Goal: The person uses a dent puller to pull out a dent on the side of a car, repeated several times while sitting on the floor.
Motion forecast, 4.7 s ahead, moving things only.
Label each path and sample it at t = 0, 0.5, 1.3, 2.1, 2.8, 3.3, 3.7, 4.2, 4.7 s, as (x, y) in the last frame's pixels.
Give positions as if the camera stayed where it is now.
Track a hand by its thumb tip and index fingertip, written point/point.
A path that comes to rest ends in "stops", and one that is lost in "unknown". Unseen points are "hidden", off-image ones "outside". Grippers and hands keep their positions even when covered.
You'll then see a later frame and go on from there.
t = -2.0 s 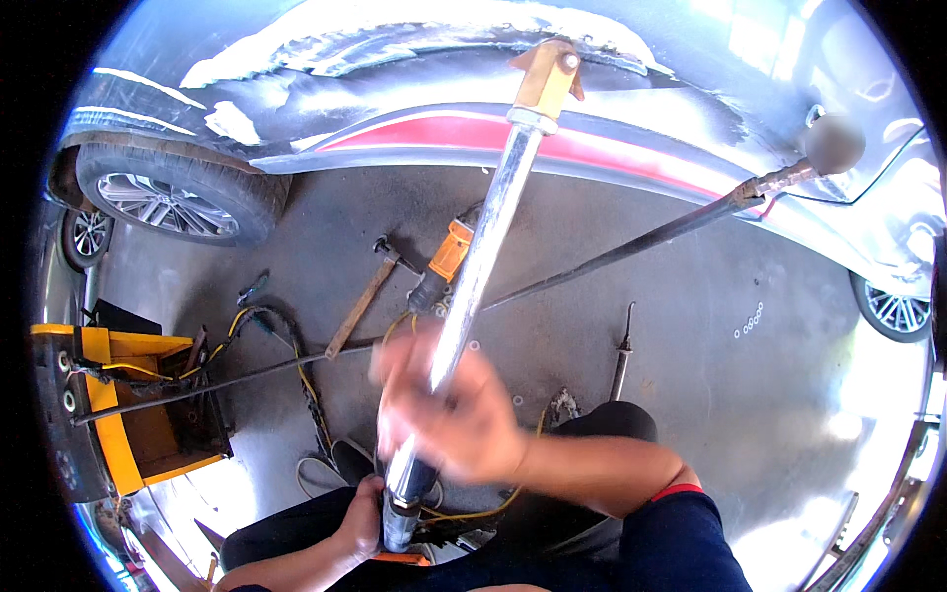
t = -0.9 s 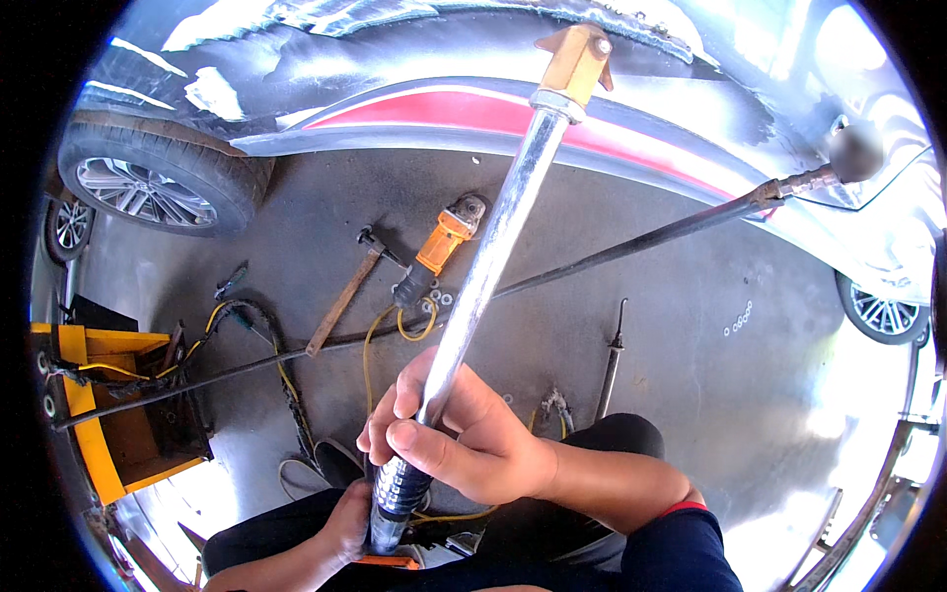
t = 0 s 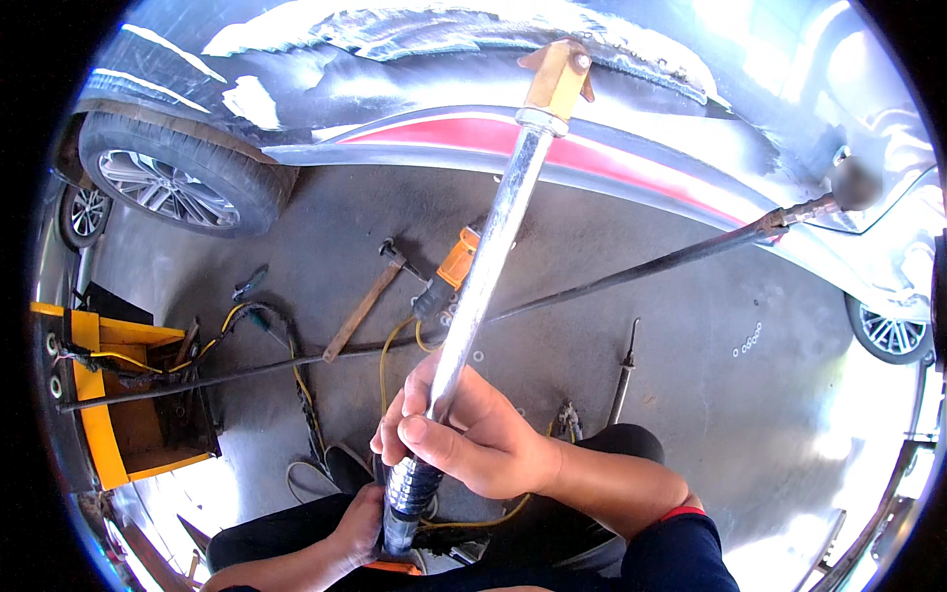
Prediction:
chrome slide-hammer dent puller with brass head: (478, 289) (488, 289) (486, 291) (464, 289) (483, 295) (464, 289) (465, 286) (451, 297) (439, 324)
left hand: (396, 490)/(418, 493) (396, 480)/(417, 486) (391, 491)/(418, 495) (358, 472)/(390, 472) (369, 469)/(392, 468) (387, 484)/(411, 483) (387, 484)/(410, 482) (358, 483)/(399, 488) (336, 511)/(374, 511)
right hand: (410, 433)/(415, 419) (416, 433)/(417, 411) (412, 438)/(413, 417) (382, 453)/(373, 359) (407, 465)/(414, 401) (393, 460)/(401, 406) (393, 463)/(391, 399) (360, 447)/(374, 420) (349, 462)/(329, 418)

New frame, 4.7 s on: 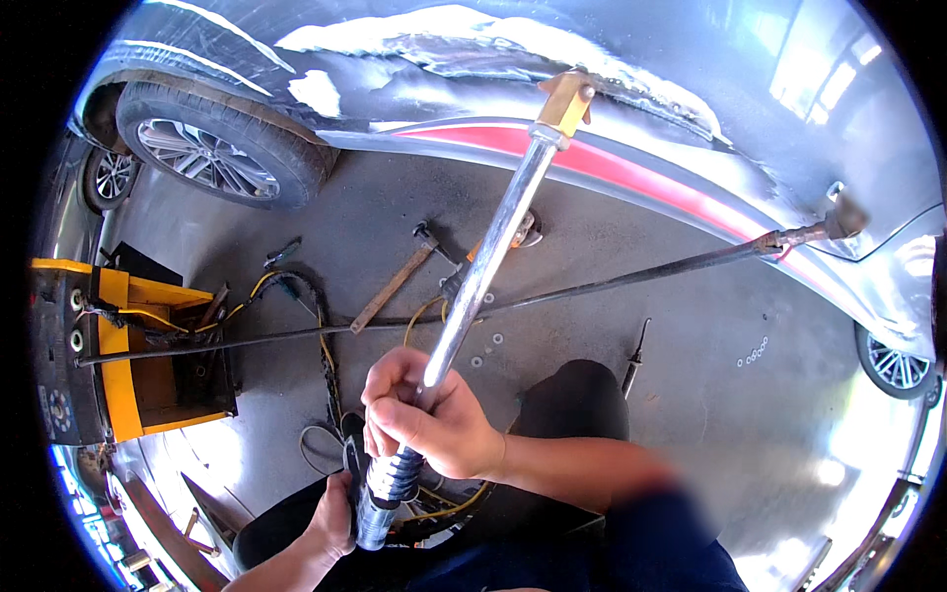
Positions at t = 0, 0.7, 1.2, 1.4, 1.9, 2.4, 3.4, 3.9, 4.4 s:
chrome slide-hammer dent puller with brass head: (466, 303) (452, 302) (458, 291) (457, 291) (455, 292) (450, 296) (444, 296) (446, 283) (465, 276)
left hand: (350, 471)/(385, 473) (375, 463)/(399, 475) (366, 454)/(392, 460) (365, 453)/(391, 459) (360, 452)/(388, 461) (345, 454)/(381, 460) (329, 455)/(358, 453) (328, 431)/(352, 436) (369, 445)/(380, 444)
right hand: (385, 411)/(371, 372) (396, 408)/(407, 351) (403, 369)/(418, 330) (403, 367)/(417, 332) (403, 361)/(417, 330) (387, 373)/(400, 354) (388, 343)/(373, 320) (383, 341)/(396, 294) (409, 322)/(427, 310)

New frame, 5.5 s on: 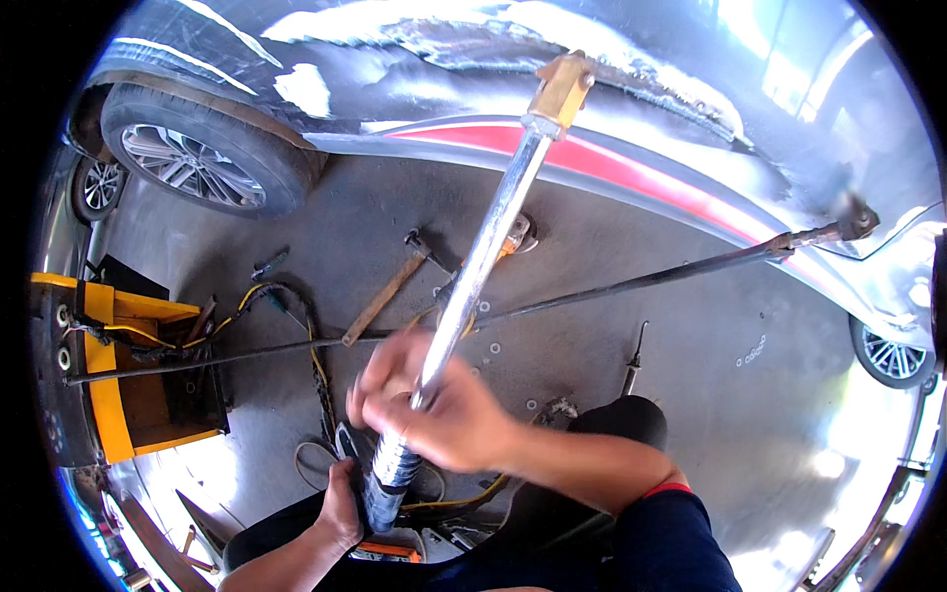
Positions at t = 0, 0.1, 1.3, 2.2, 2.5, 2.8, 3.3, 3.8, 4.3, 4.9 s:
chrome slide-hammer dent puller with brass head: (466, 292) (470, 298) (462, 302) (473, 288) (472, 287) (467, 288) (474, 288) (479, 301) (444, 276) (462, 289)
left hand: (353, 456)/(391, 457) (347, 466)/(385, 465) (382, 474)/(406, 476) (377, 467)/(406, 476) (377, 467)/(401, 467) (380, 467)/(404, 469) (378, 475)/(412, 480) (366, 476)/(402, 479) (311, 441)/(336, 435) (385, 474)/(411, 479)
right hand: (378, 402)/(386, 378) (382, 385)/(371, 350) (401, 413)/(413, 359) (413, 398)/(423, 354) (412, 397)/(422, 358) unknown

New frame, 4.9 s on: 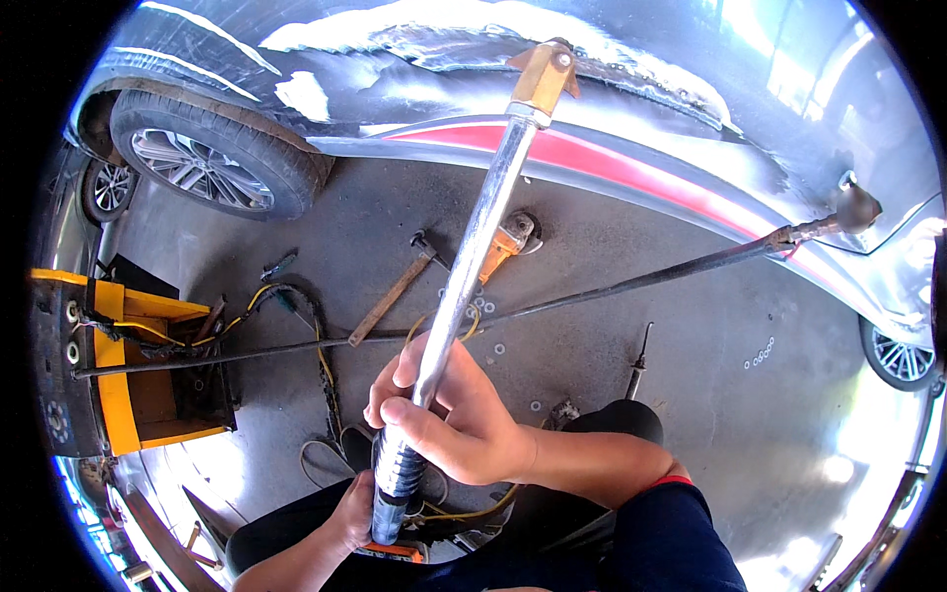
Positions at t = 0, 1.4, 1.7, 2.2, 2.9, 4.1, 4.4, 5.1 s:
chrome slide-hammer dent puller with brass head: (459, 287) (455, 292) (463, 281) (471, 280) stops
left hand: (384, 471)/(410, 477) (353, 444)/(377, 442) (386, 461)/(409, 468) (386, 462)/(409, 466) (380, 465)/(411, 476) (399, 472)/(415, 472) (395, 468)/(414, 472) (383, 462)/(413, 470)
right hand: (396, 416)/(401, 378) (382, 414)/(387, 383) (390, 412)/(397, 401) (399, 417)/(403, 404) (413, 362)/(411, 324) (405, 409)/(407, 404) (404, 408)/(408, 406) (405, 381)/(406, 368)

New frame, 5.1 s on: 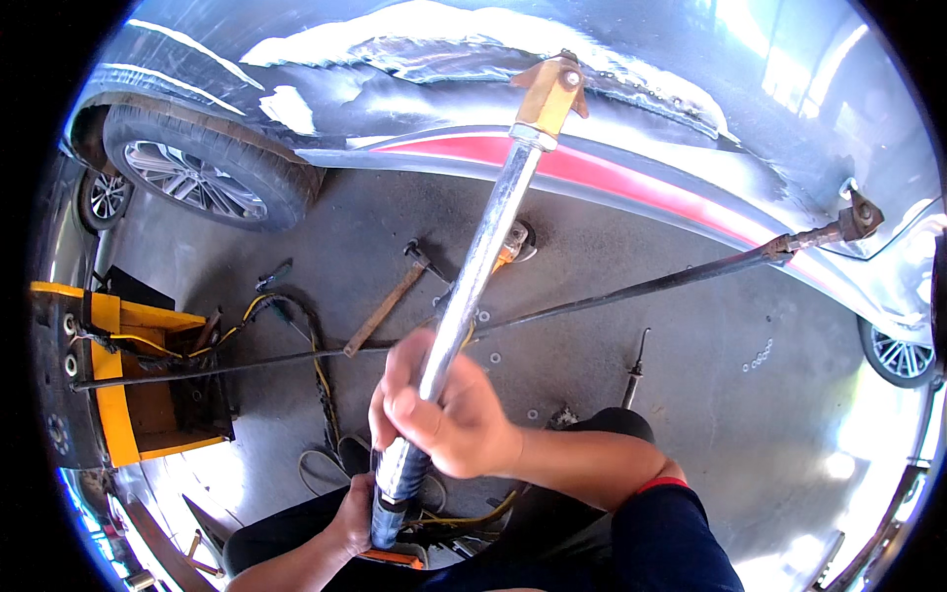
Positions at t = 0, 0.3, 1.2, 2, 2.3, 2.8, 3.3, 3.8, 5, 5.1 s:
chrome slide-hammer dent puller with brass head: (466, 297) (466, 300) (455, 299) (465, 292) (463, 292) (462, 295) (442, 287) (455, 293) (476, 296) (476, 296)
left hand: (379, 474)/(409, 482) (373, 472)/(404, 479) (379, 474)/(403, 480) (384, 473)/(413, 479) (379, 469)/(409, 476) (371, 474)/(403, 483) (340, 452)/(365, 448) (397, 479)/(411, 477) (405, 486)/(418, 485) (405, 488)/(418, 488)
right hand: (393, 403)/(394, 389) (380, 430)/(384, 407) (387, 441)/(390, 428) (395, 434)/(400, 423) (392, 433)/(397, 421) (404, 370)/(398, 335) (372, 422)/(374, 393) (394, 443)/(401, 414) (399, 448)/(412, 429) (397, 446)/(408, 424)

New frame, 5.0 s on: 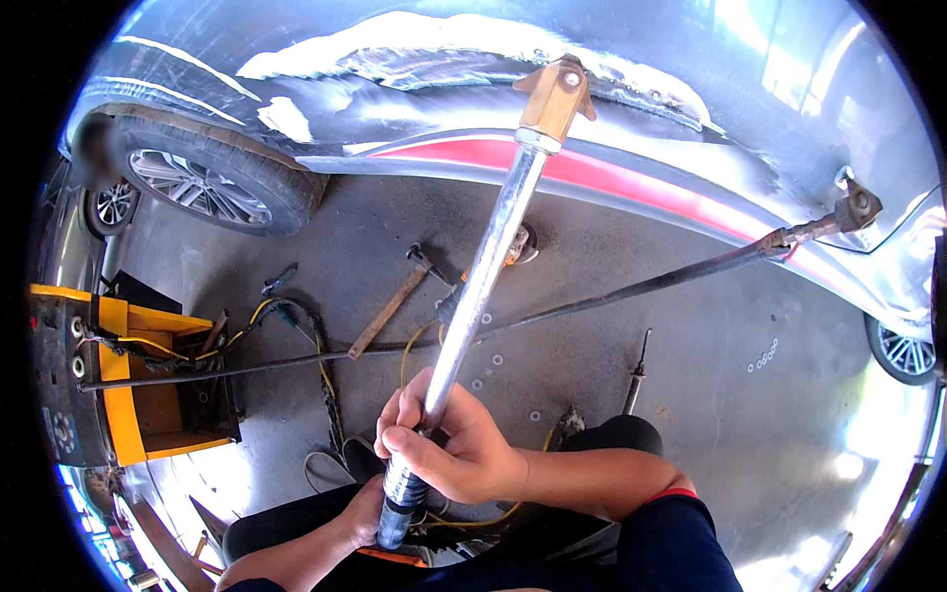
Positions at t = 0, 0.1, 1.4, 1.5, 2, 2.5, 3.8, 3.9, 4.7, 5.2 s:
chrome slide-hammer dent puller with brass head: (475, 297) (475, 298) (465, 290) (462, 290) (464, 288) (472, 296) (479, 291) (479, 291) (447, 281) (459, 290)
left hand: (407, 486)/(420, 486) (407, 488)/(419, 488) (402, 480)/(418, 476) (404, 477)/(420, 472) (400, 475)/(420, 475) (394, 480)/(414, 488) (393, 477)/(421, 481) (386, 475)/(418, 481) (379, 466)/(396, 466) (371, 464)/(401, 464)
right hand: (393, 445)/(406, 427) (391, 444)/(402, 422) (389, 433)/(397, 417) (389, 435)/(398, 419) (389, 438)/(397, 419) (404, 383)/(409, 374) (405, 384)/(405, 382) (403, 377)/(402, 369) (375, 444)/(382, 395) (392, 447)/(408, 422)

